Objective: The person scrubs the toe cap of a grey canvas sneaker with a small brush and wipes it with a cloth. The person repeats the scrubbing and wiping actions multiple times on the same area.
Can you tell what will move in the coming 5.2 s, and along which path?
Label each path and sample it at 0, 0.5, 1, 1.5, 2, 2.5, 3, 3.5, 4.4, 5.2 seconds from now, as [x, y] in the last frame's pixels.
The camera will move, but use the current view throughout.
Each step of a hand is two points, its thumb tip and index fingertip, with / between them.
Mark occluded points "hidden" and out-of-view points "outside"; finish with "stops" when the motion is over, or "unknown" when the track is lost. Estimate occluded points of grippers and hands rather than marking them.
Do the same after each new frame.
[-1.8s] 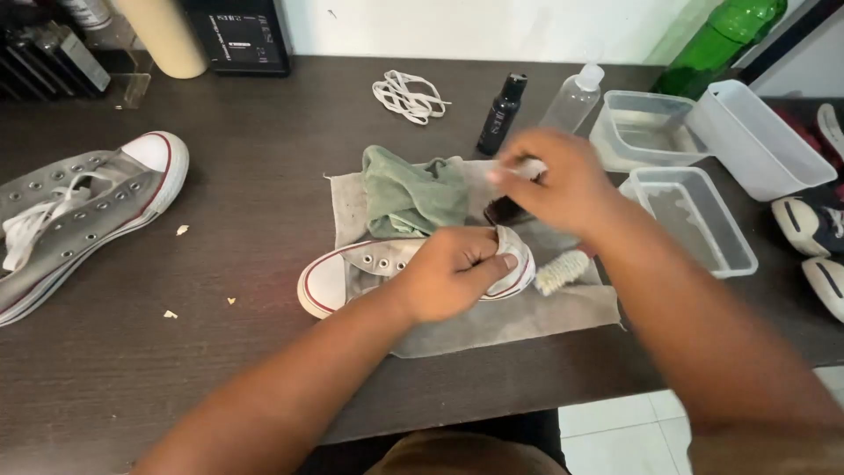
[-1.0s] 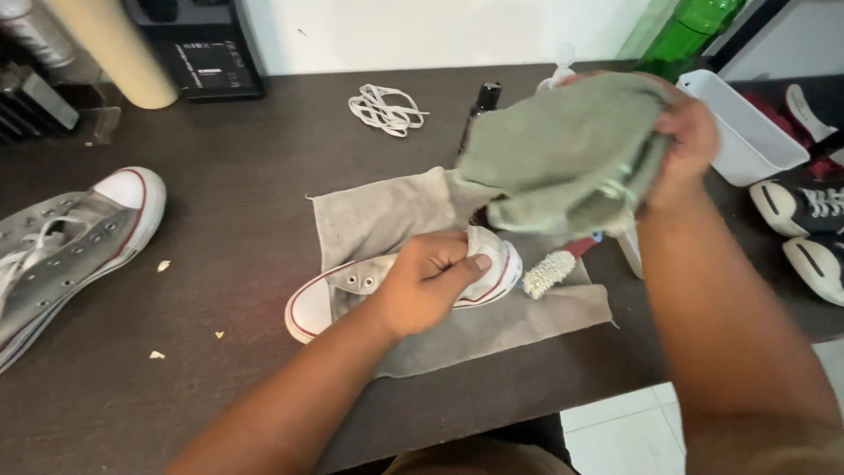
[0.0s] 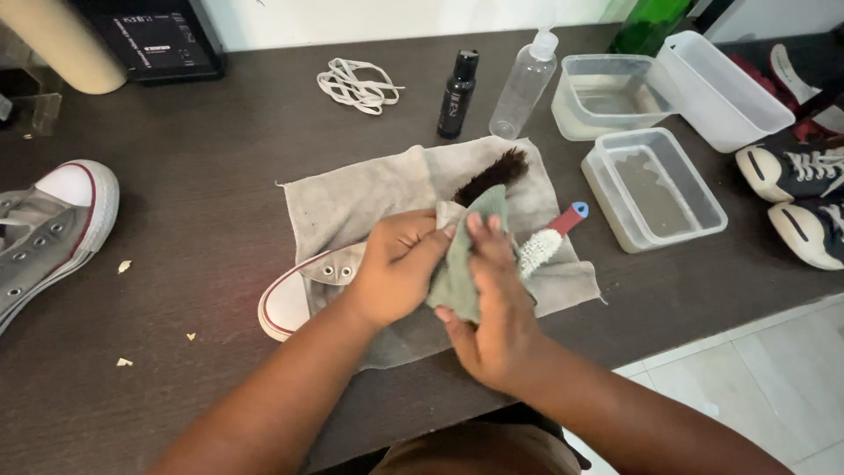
grey canvas sneaker without laces: [346, 274] [335, 276] [424, 252] [331, 271] [325, 267] [355, 282] [366, 283] [361, 289] [408, 261] [433, 296]
green cloth: [462, 257] [469, 276] [540, 247] [457, 258] [462, 301] [518, 44] [366, 189] [364, 161] stops
small blue and red brush with white bristles: [549, 240] [549, 240] [549, 240] [549, 240] [549, 240] [549, 240] [549, 240] [549, 240] [549, 240] [543, 199]
left hand: [450, 223]/[426, 268] [432, 209]/[409, 244] [427, 214]/[428, 242] [427, 215]/[425, 240] [430, 214]/[424, 247] [485, 276]/[471, 286] [494, 296]/[469, 299] [490, 320]/[472, 321] [354, 205]/[370, 176] [420, 220]/[434, 224]
right hand: [443, 308]/[464, 253] [425, 344]/[416, 313] [610, 181]/[633, 138] [420, 320]/[423, 300] [469, 327]/[473, 283] [539, 8]/outside [435, 246]/[422, 218] [466, 257]/[446, 247] [480, 327]/[503, 349] [574, 224]/[575, 188]

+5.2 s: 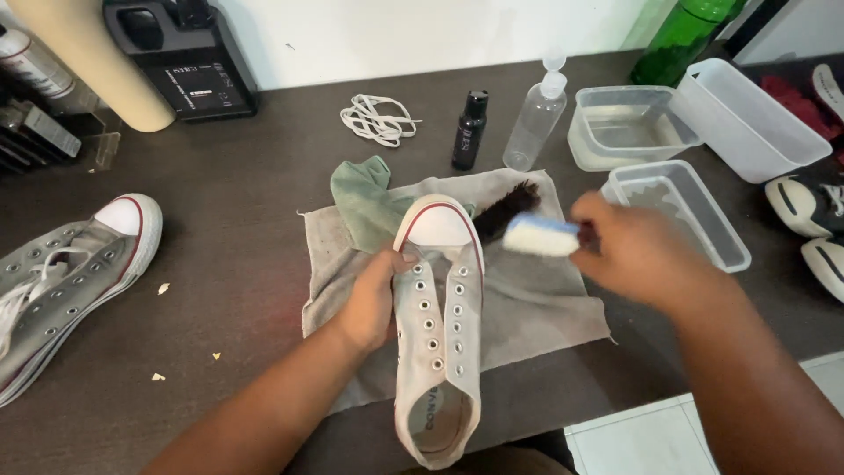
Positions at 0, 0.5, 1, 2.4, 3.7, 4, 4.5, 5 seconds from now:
small blue and red brush with white bristles: [551, 236] [480, 212] [481, 211] [468, 263] [457, 283] [474, 249] [455, 287] [489, 233]
left hand: [426, 257]/[442, 259] [429, 259]/[452, 216] [424, 224]/[454, 201] [430, 235]/[465, 224] stops
right hand: [582, 262]/[583, 227] [499, 216]/[496, 208] [497, 190]/[492, 190] [476, 224]/[477, 234] [470, 236]/[476, 250] [492, 198]/[495, 213] [463, 247]/[468, 253] [507, 191]/[513, 200]

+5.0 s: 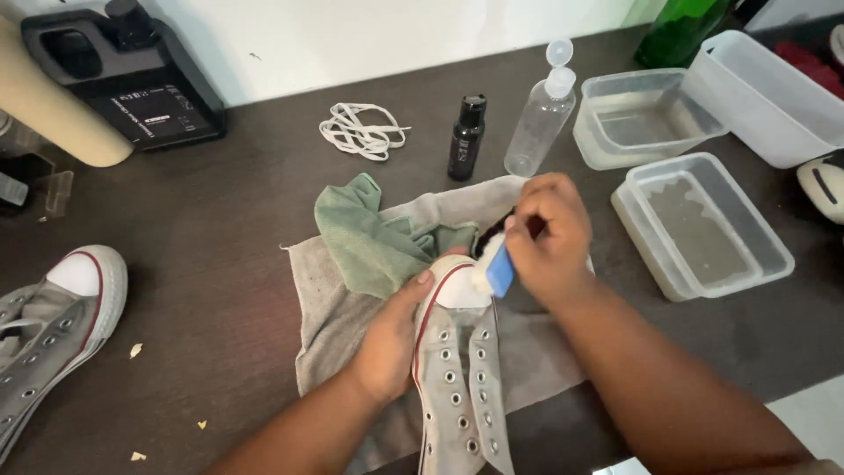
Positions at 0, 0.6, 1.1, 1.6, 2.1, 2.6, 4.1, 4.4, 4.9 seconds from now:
grey canvas sneaker without laces: [460, 369] [453, 375] [462, 372] [459, 378] [458, 380] [458, 381] [463, 381] [465, 382] [463, 403]
small blue and red brush with white bristles: [497, 265] [470, 331] [491, 235] [493, 218] [476, 238] [485, 203] [481, 324] [504, 265] [444, 367]
left hand: [433, 275]/[466, 251] [429, 277]/[462, 253] [435, 279]/[469, 256] [438, 283]/[479, 262] [438, 277]/[479, 260] [435, 276]/[476, 260] [458, 299]/[483, 254] [458, 291]/[486, 250] [451, 293]/[484, 253]
right hand: [515, 216]/[522, 227] [477, 284]/[478, 288] [511, 216]/[512, 228] [535, 221]/[488, 182] [488, 249]/[491, 228] [501, 235]/[506, 197] [496, 275]/[497, 282] [523, 224]/[531, 238] [451, 320]/[465, 325]

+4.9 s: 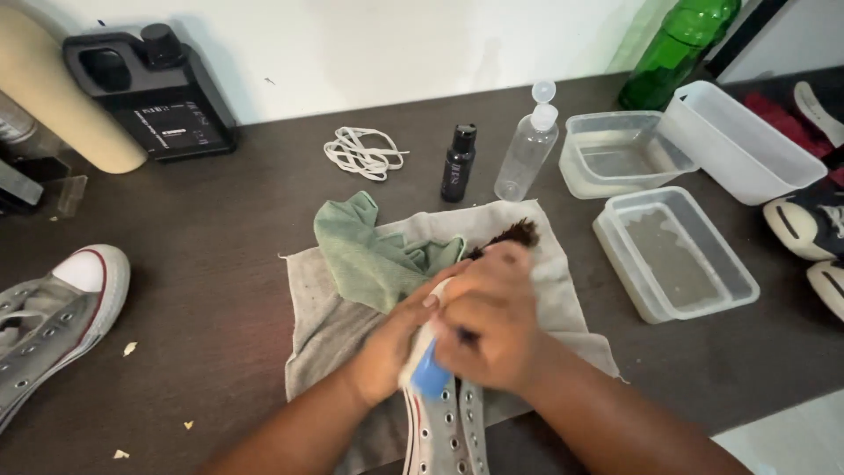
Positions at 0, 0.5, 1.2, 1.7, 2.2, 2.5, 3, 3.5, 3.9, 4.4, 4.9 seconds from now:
grey canvas sneaker without laces: [446, 406] [446, 387] [442, 385] [444, 385] [435, 408] [439, 387] [436, 401] [442, 385] [437, 381] [424, 404] [434, 383]
small blue and red brush with white bristles: [427, 365] [464, 316] [456, 333] [485, 277] [430, 367] [460, 324] [446, 356] [488, 277] [481, 287] [445, 366] [472, 319]
left hand: [438, 300]/[470, 266] [437, 302]/[467, 267] [437, 301]/[468, 271] [439, 302]/[469, 270] [428, 305]/[462, 271] [431, 306]/[463, 270] [430, 303]/[461, 268] [432, 308]/[463, 267] [422, 303]/[459, 264] stops
right hand: [435, 320]/[448, 328] [479, 265]/[477, 280] [465, 298]/[473, 303] [509, 237]/[515, 250] [440, 327]/[449, 327] [479, 282]/[473, 284] [455, 321]/[461, 318] [514, 241]/[513, 247] [504, 248]/[499, 254] [454, 330]/[457, 326] [485, 274]/[487, 283]

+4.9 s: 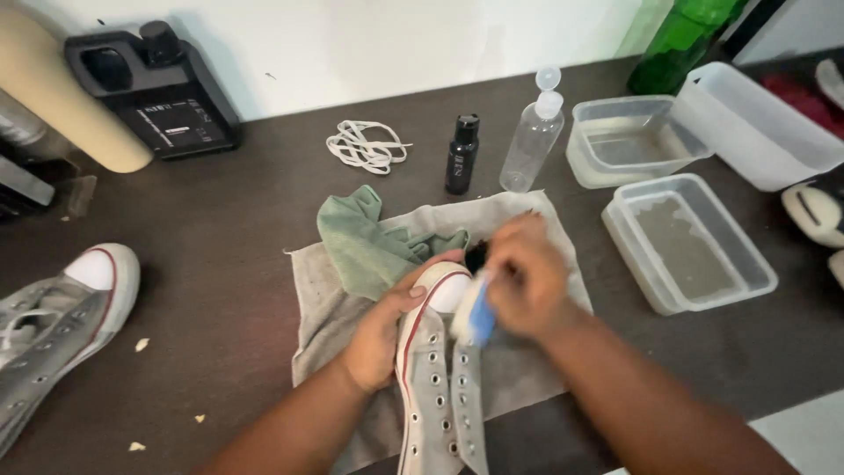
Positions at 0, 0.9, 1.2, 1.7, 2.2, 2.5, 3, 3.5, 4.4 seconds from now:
grey canvas sneaker without laces: [439, 376] [438, 380] [441, 376] [434, 396] [441, 380] [436, 396] [444, 379] stops
small blue and red brush with white bristles: [476, 311] [459, 342] [486, 291] [449, 357] [473, 324] [454, 361] [488, 291] [473, 305] [465, 345]
right hand: [489, 266]/[492, 275] [472, 304]/[482, 305] [494, 248]/[510, 255] [447, 316]/[465, 313] [488, 279]/[499, 284] [452, 322]/[474, 317] [500, 241]/[512, 257] [493, 252]/[494, 268] [475, 305]/[487, 306]

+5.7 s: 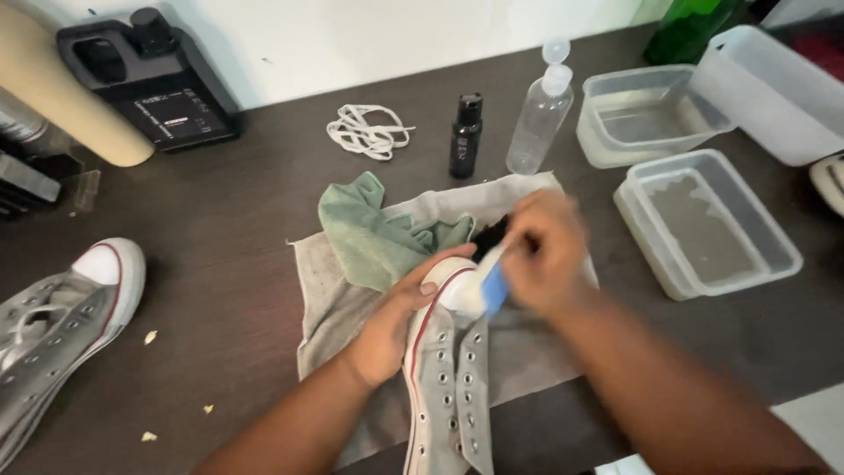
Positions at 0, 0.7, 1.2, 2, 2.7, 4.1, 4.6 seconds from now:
small blue and red brush with white bristles: [491, 281] [501, 266] [455, 337] [446, 333] [434, 331] [483, 261] [440, 335]
left hand: [437, 294]/[467, 247] [439, 286]/[468, 239] [434, 284]/[462, 241] [432, 279]/[458, 238] [437, 277]/[464, 236] [441, 288]/[471, 242] [436, 279]/[463, 235]
right hand: [505, 236]/[510, 248] [516, 219]/[530, 232] [463, 287]/[477, 298] [451, 278]/[470, 286] [441, 272]/[466, 287] [510, 210]/[523, 233] [451, 280]/[467, 292]

